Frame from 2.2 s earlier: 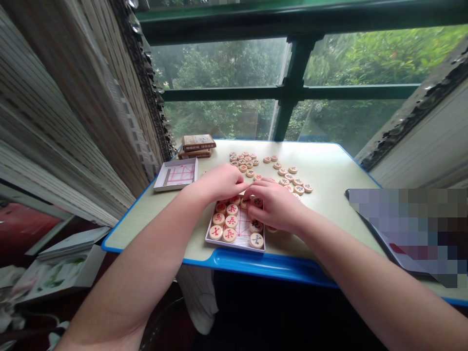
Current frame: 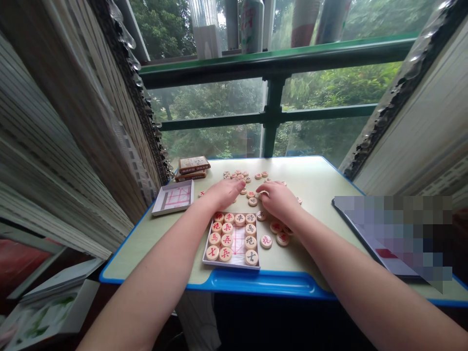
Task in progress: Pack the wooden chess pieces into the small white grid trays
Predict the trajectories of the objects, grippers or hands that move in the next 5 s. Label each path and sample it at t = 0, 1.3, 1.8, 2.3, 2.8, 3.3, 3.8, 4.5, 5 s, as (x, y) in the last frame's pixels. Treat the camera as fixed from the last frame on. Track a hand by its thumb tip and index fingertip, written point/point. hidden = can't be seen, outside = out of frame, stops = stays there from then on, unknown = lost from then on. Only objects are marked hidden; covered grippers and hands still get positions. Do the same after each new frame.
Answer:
round wooden chess piece with black character: hidden hidden (300, 200) (287, 200) (286, 193) (282, 183) (265, 192) (256, 198) (245, 209)
right hand: (264, 193)/(256, 192) (291, 195)/(284, 189) (297, 196)/(294, 196) (286, 198)/(286, 201) (284, 192)/(287, 197) (281, 183)/(277, 180) (265, 191)/(263, 194) (253, 195)/(253, 195) (247, 212)/(241, 208)

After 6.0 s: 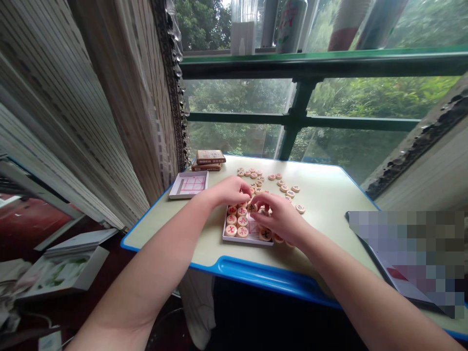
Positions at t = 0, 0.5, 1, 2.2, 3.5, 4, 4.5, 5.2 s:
right hand: (254, 213)/(252, 208) (254, 213)/(251, 208) (250, 219)/(248, 214) (250, 217)/(246, 217) (252, 214)/(251, 215) (282, 194)/(280, 193) (274, 201)/(270, 201) (268, 204)/(270, 202)

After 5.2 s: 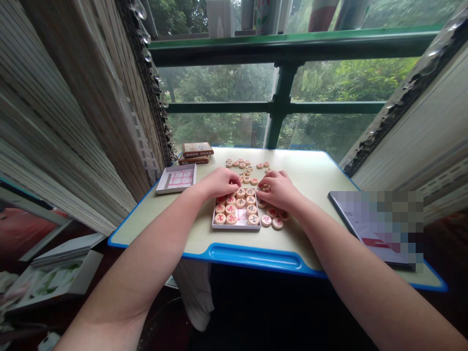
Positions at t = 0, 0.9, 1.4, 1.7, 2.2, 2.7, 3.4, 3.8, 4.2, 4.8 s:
round wooden chess piece with black character: hidden hidden hidden hidden hidden (267, 178) (241, 198) (238, 208) stops
right hand: (256, 191)/(258, 189) (238, 202)/(243, 197) (235, 203)/(245, 200) (238, 203)/(240, 199) (238, 201)/(240, 200) (265, 174)/(263, 176) (244, 203)/(239, 199) (242, 214)/(234, 215) (242, 211)/(236, 212) (240, 213)/(240, 216)

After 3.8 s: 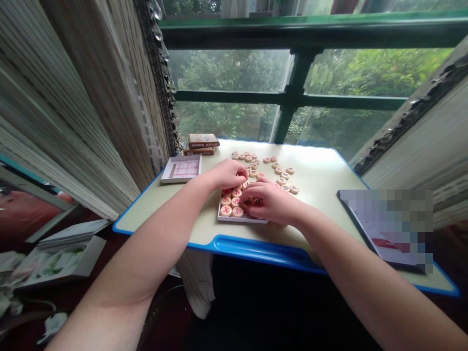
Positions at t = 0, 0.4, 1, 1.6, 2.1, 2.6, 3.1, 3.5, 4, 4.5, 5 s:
round wooden chess piece: hidden hidden hidden hidden hidden (268, 198) (268, 198) (268, 198) (266, 191) (265, 184) (265, 175)
left hand: (241, 180)/(246, 183) (241, 180)/(245, 183) (239, 180)/(242, 183) (239, 178)/(241, 182) (239, 179)/(239, 184) (240, 179)/(242, 183) (241, 179)/(242, 183) (241, 156)/(236, 168) (243, 155)/(241, 169) (238, 156)/(237, 167) (238, 164)/(238, 168)
right hand: (249, 207)/(241, 208) (249, 205)/(243, 205) (247, 206)/(247, 209) (248, 205)/(248, 207) (248, 207)/(248, 212) (271, 177)/(269, 182) (273, 194)/(270, 190) (268, 179)/(261, 175) (264, 179)/(257, 181) (265, 182)/(261, 184) (264, 178)/(261, 172)

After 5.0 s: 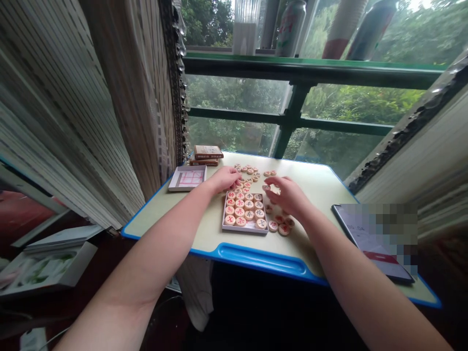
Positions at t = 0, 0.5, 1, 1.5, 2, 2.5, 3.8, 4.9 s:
round wooden chess piece: (266, 188) (247, 211) (249, 213) (249, 215) (248, 215) (244, 220) hidden hidden
left hand: (241, 176)/(241, 180) (245, 175)/(242, 181) (250, 181)/(246, 184) (251, 185)/(247, 189) (252, 186)/(248, 191) (254, 189)/(249, 193) (238, 184)/(238, 186) (238, 189)/(241, 188)
right hand: (265, 191)/(262, 185) (249, 217)/(244, 215) (253, 215)/(245, 217) (254, 215)/(247, 216) (248, 215)/(246, 216) (246, 223)/(239, 226) (250, 204)/(246, 206) (262, 191)/(260, 191)

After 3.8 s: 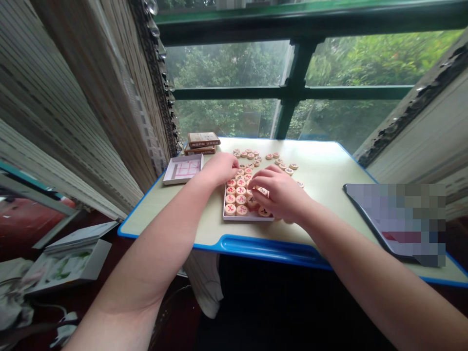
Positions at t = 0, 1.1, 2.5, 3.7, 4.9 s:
round wooden chess piece with dark character: hidden hidden (254, 171) (263, 166) (255, 186)
left hand: (238, 171)/(238, 172) (238, 176)/(242, 175) (255, 172)/(252, 172) (262, 174)/(269, 160) (256, 156)/(255, 163)
right hand: (253, 191)/(248, 194) (264, 176)/(262, 176) (254, 188)/(251, 190) (266, 165)/(264, 174) (258, 191)/(252, 187)

